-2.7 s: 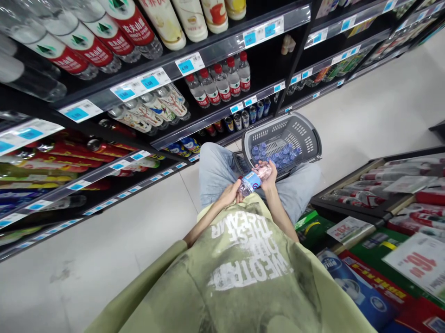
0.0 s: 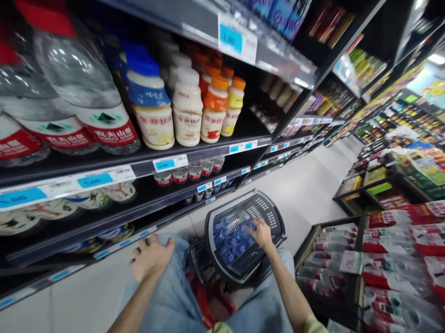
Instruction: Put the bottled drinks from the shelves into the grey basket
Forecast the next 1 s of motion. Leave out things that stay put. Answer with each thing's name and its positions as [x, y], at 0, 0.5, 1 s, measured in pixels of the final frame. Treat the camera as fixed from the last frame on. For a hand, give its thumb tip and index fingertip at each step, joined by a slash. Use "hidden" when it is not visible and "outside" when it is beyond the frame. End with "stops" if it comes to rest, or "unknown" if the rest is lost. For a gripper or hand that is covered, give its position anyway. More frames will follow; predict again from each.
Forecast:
small blue-capped water bottle: [245, 232] [247, 223] [241, 227]
left hand: [170, 234]/[155, 235] [176, 237]/[162, 234] [176, 234]/[170, 232]
right hand: [248, 226]/[248, 223] [246, 218]/[249, 216] [237, 226]/[239, 225]

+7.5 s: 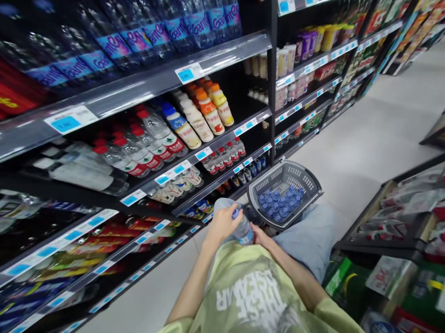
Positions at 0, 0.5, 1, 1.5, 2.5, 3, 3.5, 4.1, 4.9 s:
small blue-capped water bottle: [242, 228] [236, 224] [236, 230] [235, 232] [235, 234] [236, 234] [236, 235] [236, 236] [239, 235]
left hand: [239, 210]/[238, 212] [225, 205]/[223, 211] [216, 217]/[215, 226] [218, 222]/[219, 226] [217, 222]/[220, 233] [221, 225]/[223, 236] [219, 224]/[223, 233] [220, 226]/[221, 237] [220, 222]/[224, 225]
right hand: [245, 220]/[245, 232] [246, 243]/[246, 237] [254, 222]/[246, 237] [247, 238]/[244, 225] [249, 223]/[243, 224] [250, 228]/[248, 224] [249, 226]/[246, 221] [248, 231]/[246, 226] [251, 222]/[247, 236]

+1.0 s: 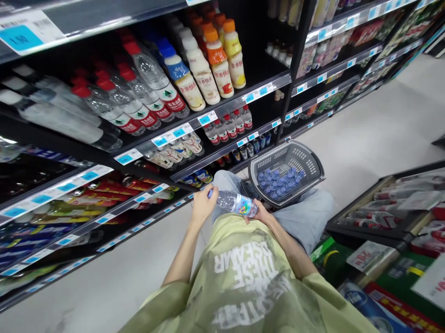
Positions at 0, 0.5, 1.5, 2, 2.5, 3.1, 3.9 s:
left hand: [216, 188]/[215, 196] [218, 193]/[218, 197] [216, 193]/[218, 203] [220, 196]/[221, 206] [218, 195]/[221, 204] [219, 197]/[219, 207] [219, 193]/[223, 197]
right hand: [253, 198]/[243, 210] [244, 211]/[242, 199] [248, 198]/[241, 198] [248, 202]/[246, 198] [247, 201]/[244, 195] [247, 205]/[245, 200] [249, 196]/[243, 209]

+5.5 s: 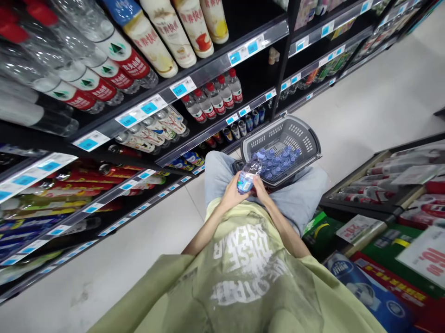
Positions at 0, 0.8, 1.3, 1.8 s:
small blue-capped water bottle: [248, 178] [258, 172] [298, 139] [292, 144]
left hand: [249, 192]/[243, 171] [231, 166]/[232, 161] [224, 150]/[221, 149] [222, 149]/[221, 149]
right hand: [253, 177]/[247, 174] [269, 167]/[272, 173] [304, 133]/[307, 138] [290, 138]/[294, 137]

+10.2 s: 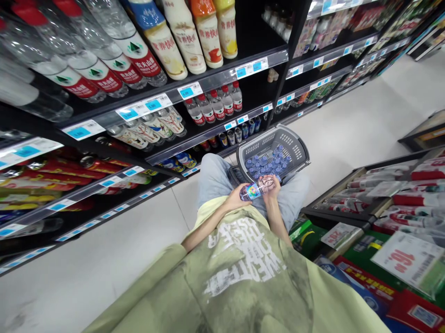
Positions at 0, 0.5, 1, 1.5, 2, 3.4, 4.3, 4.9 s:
small blue-capped water bottle: [257, 189] [258, 189] [257, 188] [257, 187] [257, 187] [270, 183] [284, 162] [270, 148]
left hand: [251, 203]/[250, 185] [249, 193]/[251, 195] [253, 201]/[251, 185] [250, 194]/[250, 192] [252, 199]/[250, 184] [230, 169]/[230, 165] [217, 155]/[212, 153] [221, 153]/[218, 152]

